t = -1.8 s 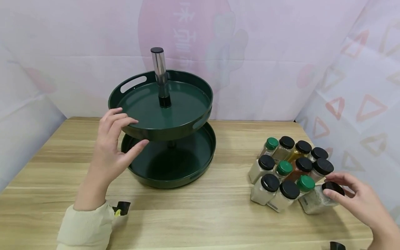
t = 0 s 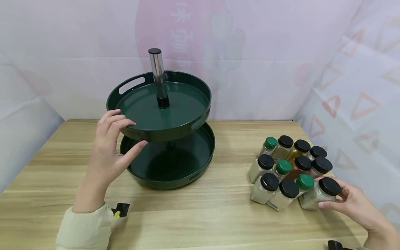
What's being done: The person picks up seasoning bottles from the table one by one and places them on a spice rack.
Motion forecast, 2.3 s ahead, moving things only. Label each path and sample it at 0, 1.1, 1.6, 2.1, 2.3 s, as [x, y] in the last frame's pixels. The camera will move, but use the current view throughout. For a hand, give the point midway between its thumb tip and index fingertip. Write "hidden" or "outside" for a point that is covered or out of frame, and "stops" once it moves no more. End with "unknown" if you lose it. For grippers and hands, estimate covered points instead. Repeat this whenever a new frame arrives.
large square jar of coarse seasoning with black lid: [319, 194] [334, 182] [338, 169] [324, 154] [319, 147]
right hand: [311, 191] [325, 177] [332, 161] [318, 148] [313, 143]

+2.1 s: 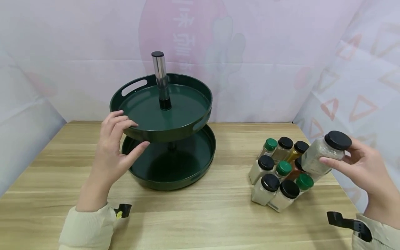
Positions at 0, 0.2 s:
large square jar of coarse seasoning with black lid: [324, 154] [319, 148]

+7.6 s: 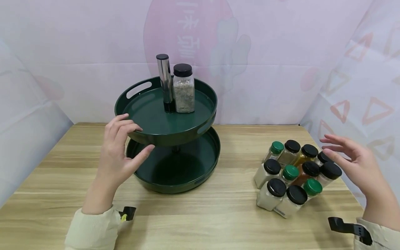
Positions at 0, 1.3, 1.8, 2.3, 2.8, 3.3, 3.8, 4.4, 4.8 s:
round black-lidded shaker with barcode label: [327, 175] [326, 174] [326, 175] [325, 175] [325, 176] [325, 175] [327, 174] [332, 171] [336, 169]
right hand: [317, 143] [323, 171] [317, 179] [316, 178] [316, 180] [315, 179] [316, 178] [322, 172] [325, 166]

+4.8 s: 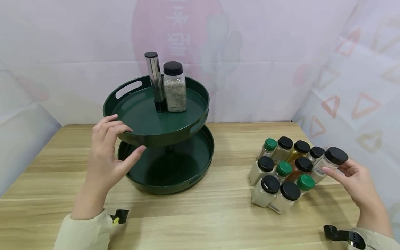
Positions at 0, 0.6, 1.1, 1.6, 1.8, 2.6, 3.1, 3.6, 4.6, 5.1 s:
round black-lidded shaker with barcode label: [327, 165] [333, 160] [336, 154] [327, 138] [320, 132] [282, 110] [261, 104] [246, 98] [215, 79] [204, 80]
right hand: [317, 162] [324, 157] [328, 149] [318, 135] [310, 130] [272, 108] [251, 101] [237, 95] [207, 75] [196, 75]

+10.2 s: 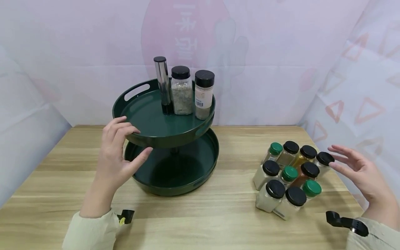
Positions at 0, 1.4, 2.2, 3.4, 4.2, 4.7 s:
small square jar of gray powder with black lid: [321, 164] [322, 164] [324, 163] [332, 155] [342, 151] [341, 147]
right hand: [324, 154] [311, 167] [315, 164] [323, 153] [335, 146] [335, 143]

